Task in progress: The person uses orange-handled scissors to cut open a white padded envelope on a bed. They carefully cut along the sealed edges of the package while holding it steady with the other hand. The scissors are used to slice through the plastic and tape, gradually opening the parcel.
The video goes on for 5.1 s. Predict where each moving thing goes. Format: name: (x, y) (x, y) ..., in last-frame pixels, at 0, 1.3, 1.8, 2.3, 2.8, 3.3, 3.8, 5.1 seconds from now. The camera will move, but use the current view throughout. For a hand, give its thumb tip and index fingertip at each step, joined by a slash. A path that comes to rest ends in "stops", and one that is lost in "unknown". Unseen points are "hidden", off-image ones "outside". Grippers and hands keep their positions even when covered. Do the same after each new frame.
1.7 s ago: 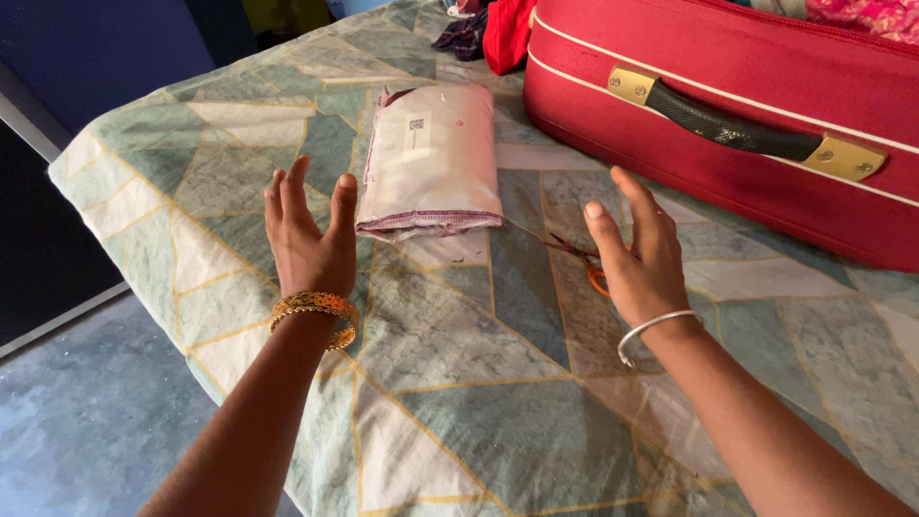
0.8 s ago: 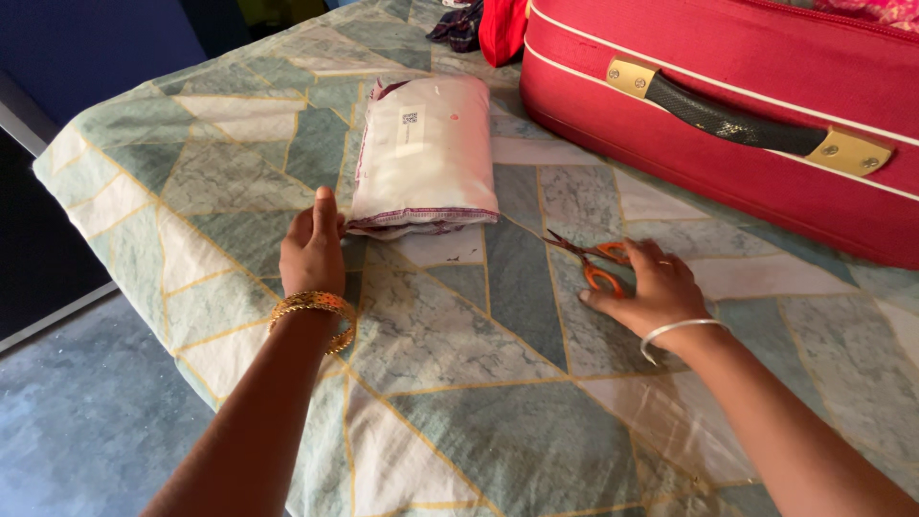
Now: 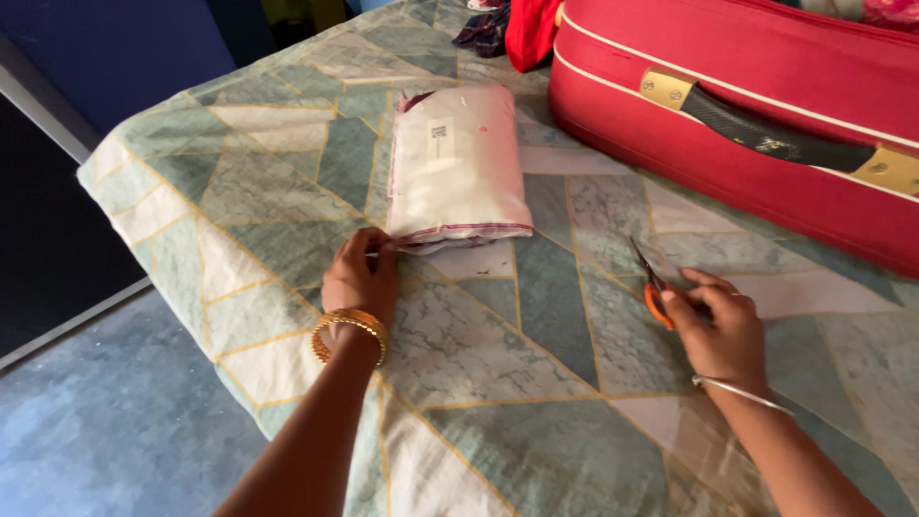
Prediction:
white plastic mailer package: (457, 167) (453, 169) (464, 168) (460, 179) (451, 228) (503, 186) (503, 175) (456, 160)
orange-handled scissors: (656, 284) (677, 274) (633, 201) (548, 179) (556, 226) (582, 214) (580, 202) (583, 202)
left hand: (390, 243)/(385, 240) (369, 256)/(380, 225) (426, 260)/(398, 226) (408, 271)/(407, 264) (446, 315)/(435, 318) (441, 263)/(451, 229) (546, 252)/(547, 212) (406, 234)/(393, 199)
right hand: (664, 294)/(673, 298) (677, 307)/(677, 300) (611, 241)/(653, 202) (531, 193)/(543, 213) (561, 256)/(564, 237) (577, 241)/(592, 235) (573, 231)/(583, 228) (558, 226)/(564, 226)

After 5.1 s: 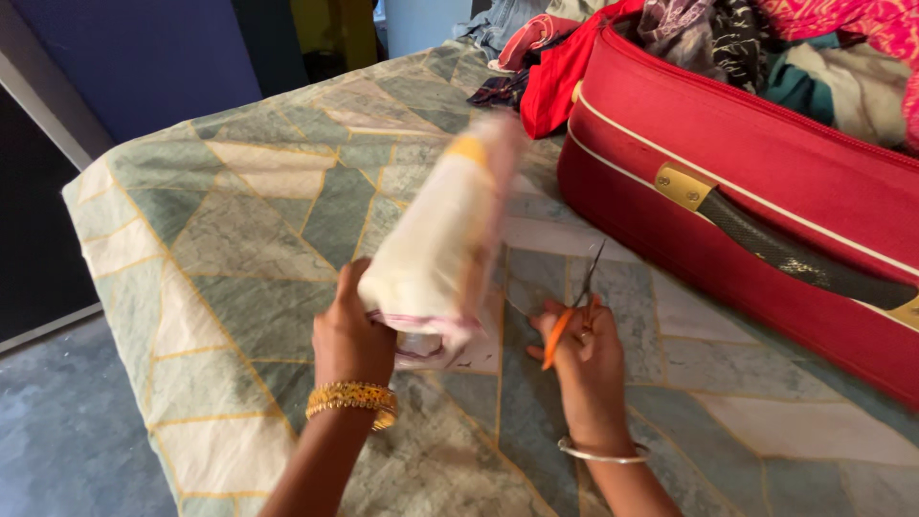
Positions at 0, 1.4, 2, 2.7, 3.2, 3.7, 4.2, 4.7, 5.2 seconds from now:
white plastic mailer package: (442, 237) (390, 226) (361, 279) (367, 263) (366, 262) (383, 273) (415, 245) (401, 262) (401, 268)
orange-handled scissors: (579, 303) (498, 244) (545, 329) (543, 340) stops
left hand: (381, 304)/(372, 263) (374, 302)/(358, 282) (373, 341)/(364, 338) (346, 330)/(343, 278) (350, 332)/(361, 283) (341, 353)/(319, 305) (368, 336)/(376, 296) (352, 344)/(337, 333) (349, 340)/(347, 343)
right hand: (550, 317)/(557, 315) (481, 276)/(504, 241) (542, 355)/(574, 330) (382, 352)/(416, 291) (431, 340)/(412, 262) (426, 344)/(428, 254) (443, 323)/(396, 272) (400, 339)/(406, 291) (410, 329)/(413, 324)

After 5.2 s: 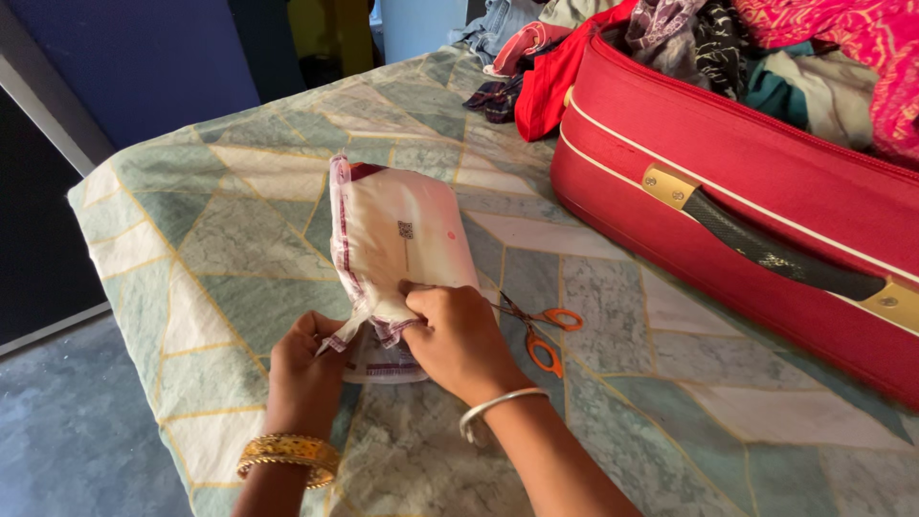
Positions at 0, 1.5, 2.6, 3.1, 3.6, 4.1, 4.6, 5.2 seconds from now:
white plastic mailer package: (402, 263) (394, 282) (404, 305) (439, 263) (434, 263) (432, 258) (432, 255) (422, 256)
orange-handled scissors: (536, 327) (536, 327) (543, 335) (545, 341) (573, 364) (430, 377) (417, 367) (402, 350)
left hand: (352, 333)/(350, 336) (338, 349)/(317, 373) (321, 351)/(315, 331) (393, 319)/(388, 316) (391, 329)/(382, 333) (387, 326)/(381, 327) (386, 329)/(382, 322) (379, 320)/(372, 330)
right hand: (411, 320)/(415, 315) (368, 340)/(384, 332) (543, 366)/(572, 327) (540, 369)/(567, 345) (560, 380)/(594, 406) (409, 403)/(469, 407) (401, 392)/(476, 397) (390, 374)/(464, 382)

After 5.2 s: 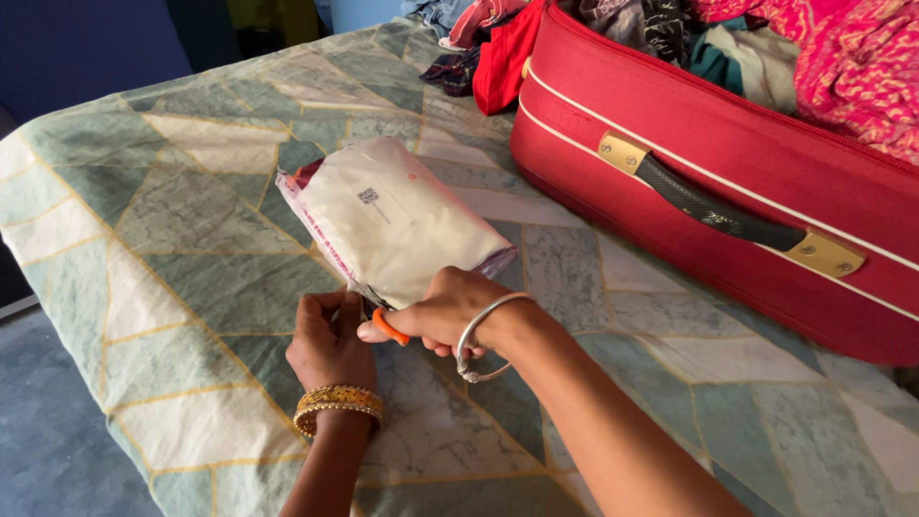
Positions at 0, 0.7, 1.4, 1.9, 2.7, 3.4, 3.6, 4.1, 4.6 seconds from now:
orange-handled scissors: (379, 314) (375, 315) (355, 311) (378, 317) (363, 312) (360, 310) (377, 317) (353, 231) (384, 268)
left hand: (351, 290)/(345, 301) (349, 292)/(344, 302) (354, 308)/(350, 297) (366, 302)/(352, 302) (366, 307)/(351, 304) (369, 310)/(354, 300) (375, 307)/(354, 303) (358, 299)/(342, 288) (388, 301)/(374, 292)
right hand: (369, 338)/(441, 343) (363, 337)/(430, 346) (325, 332)/(393, 319) (360, 348)/(430, 344) (344, 334)/(414, 334) (352, 331)/(413, 312) (358, 341)/(421, 324) (347, 290)/(369, 285) (360, 284)/(411, 319)

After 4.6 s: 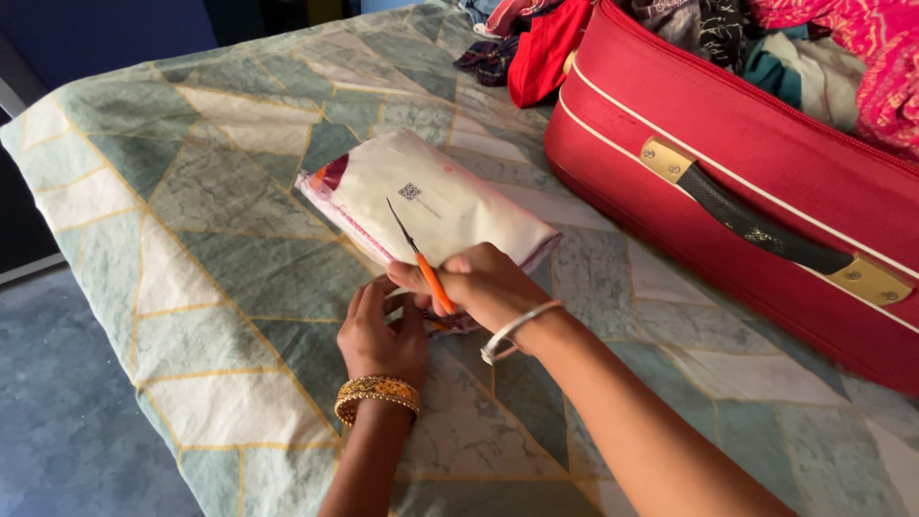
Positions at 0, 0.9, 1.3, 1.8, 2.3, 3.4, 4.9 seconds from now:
orange-handled scissors: (421, 260) (414, 309) (404, 299) (408, 300) (403, 305) (393, 302) (402, 304)
left hand: (412, 291)/(399, 281) (388, 293)/(376, 294) (392, 299)/(376, 291) (390, 294)/(375, 293) (376, 288)/(367, 296) (384, 295)/(366, 298) (371, 283)/(366, 295)
right hand: (394, 274)/(441, 313) (400, 332)/(464, 355) (387, 323)/(456, 342) (388, 322)/(456, 340) (383, 329)/(452, 344) (371, 325)/(429, 339) (382, 319)/(438, 342)

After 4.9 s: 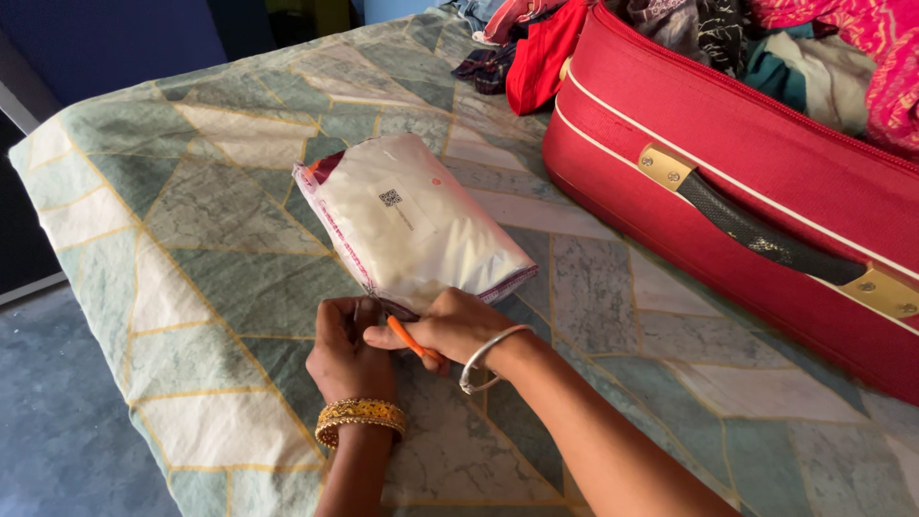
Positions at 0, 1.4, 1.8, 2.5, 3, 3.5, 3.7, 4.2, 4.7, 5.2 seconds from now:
orange-handled scissors: (393, 323) (382, 302) (394, 299) (374, 305) (369, 306) (380, 313) (379, 304) (381, 309) (358, 303) (374, 304)
left hand: (365, 300)/(361, 312) (349, 305)/(350, 287) (360, 292)/(353, 287) (355, 302)/(349, 300) (365, 308)/(350, 305) (361, 314)/(353, 309) stops
right hand: (373, 339)/(431, 361) (363, 318)/(413, 350) (377, 304)/(420, 343) (345, 322)/(415, 331) (348, 329)/(408, 345) (360, 333)/(426, 349) (355, 324)/(421, 345) (362, 333)/(406, 344) (335, 315)/(405, 338) (354, 325)/(400, 334)

